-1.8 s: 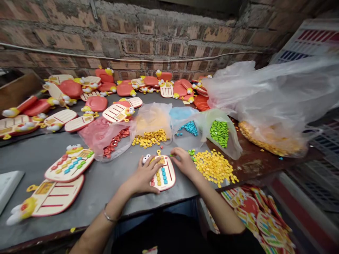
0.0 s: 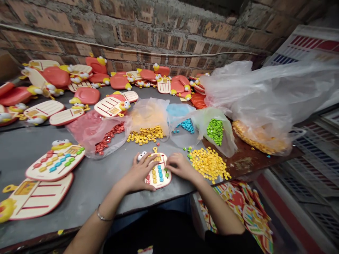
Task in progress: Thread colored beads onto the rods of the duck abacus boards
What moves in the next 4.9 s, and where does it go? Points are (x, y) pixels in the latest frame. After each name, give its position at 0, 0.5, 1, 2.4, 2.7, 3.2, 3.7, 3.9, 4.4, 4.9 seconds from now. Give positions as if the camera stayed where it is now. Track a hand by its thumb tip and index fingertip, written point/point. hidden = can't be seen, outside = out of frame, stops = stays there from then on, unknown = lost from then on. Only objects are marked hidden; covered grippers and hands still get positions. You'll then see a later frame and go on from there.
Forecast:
green bead: hidden (175, 151) (162, 154) (166, 170) stops
right hand: (167, 162)/(167, 164) (175, 152)/(173, 150) (163, 155)/(161, 156) (184, 155)/(182, 154) (174, 154)/(170, 156) (164, 156)/(162, 159) (163, 156)/(160, 157) (163, 158)/(160, 159) (194, 147)/(191, 149) (194, 148)/(192, 149)

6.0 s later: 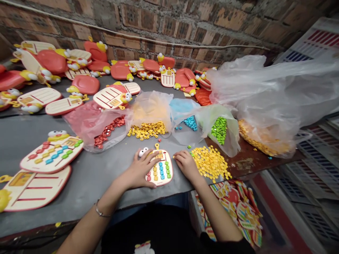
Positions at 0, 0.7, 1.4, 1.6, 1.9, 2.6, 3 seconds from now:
right hand: (175, 158)/(172, 160) (165, 152)/(165, 156) (167, 155)/(165, 151) (165, 155)/(165, 151) (163, 157)/(163, 152) (162, 151)/(166, 158) (164, 151)/(163, 156)

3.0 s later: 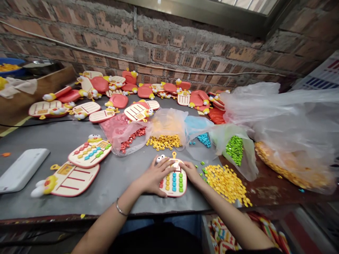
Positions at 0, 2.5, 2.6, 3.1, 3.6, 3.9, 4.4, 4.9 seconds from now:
duck abacus board: (138, 111) (138, 111) (138, 111) (137, 111) (162, 148) (175, 182) (179, 179) (179, 178)
left hand: (168, 195)/(177, 169) (169, 184)/(173, 168) (169, 184)/(173, 168) (167, 173)/(167, 160) (165, 179)/(162, 171) (163, 167)/(164, 161) (171, 185)/(174, 165) (174, 194)/(175, 164)
right hand: (179, 162)/(177, 168) (208, 174)/(222, 163) (197, 163)/(208, 148) (145, 112)/(149, 108) (166, 125)/(165, 121) (166, 163)/(164, 161) (174, 153)/(172, 155) (186, 164)/(183, 167)

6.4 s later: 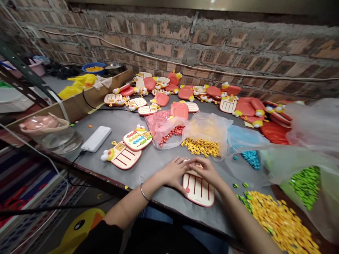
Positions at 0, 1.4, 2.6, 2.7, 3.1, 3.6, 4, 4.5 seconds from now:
red bead: hidden (207, 180) (189, 186) stops
red bead: hidden hidden hidden hidden (209, 175) (191, 174) (190, 182) (190, 182)
right hand: (188, 166)/(186, 165) (209, 180)/(205, 172) (205, 161)/(202, 161) (209, 166)/(207, 167) (210, 175)/(209, 180) (192, 175)/(193, 177) (188, 156)/(187, 157) (171, 139)/(166, 139)

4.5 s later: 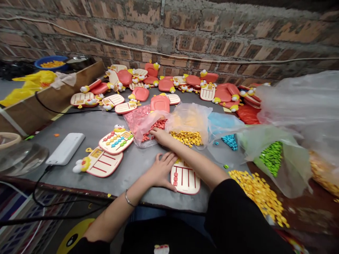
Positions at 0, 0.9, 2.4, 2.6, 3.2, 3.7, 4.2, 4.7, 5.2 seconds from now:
yellow bead: hidden hidden hidden (197, 160) (185, 167) (187, 183) stops
yellow bead: hidden hidden hidden hidden hidden hidden (196, 162) (186, 168) (187, 179)
left hand: (178, 191)/(178, 158) (178, 192)/(182, 157) (177, 194)/(183, 164) (179, 196)/(185, 167) stops
right hand: (154, 136)/(149, 136) (196, 164)/(191, 163) (192, 150)/(189, 150) (197, 162)/(195, 162) (186, 170)/(186, 168) (190, 147)/(187, 149) (196, 164)/(193, 165) (186, 170)/(185, 171) (187, 145)/(186, 145)

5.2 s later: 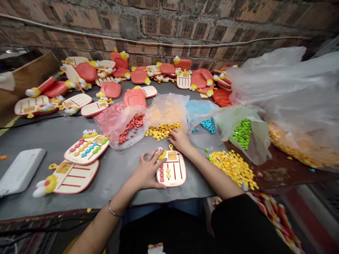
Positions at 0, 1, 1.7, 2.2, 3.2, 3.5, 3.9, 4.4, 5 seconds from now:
yellow bead: hidden (178, 153) (167, 163) (168, 170) stops
blue bead: hidden hidden hidden (194, 130) (178, 152) (174, 161) (175, 177) stops
right hand: (169, 137)/(168, 137) (179, 157)/(177, 159) (169, 166)/(165, 161) (195, 131)/(193, 128) (178, 154)/(178, 158) (176, 162)/(173, 163) (195, 132)/(193, 132) (191, 140)/(190, 140) (180, 160)/(180, 163)

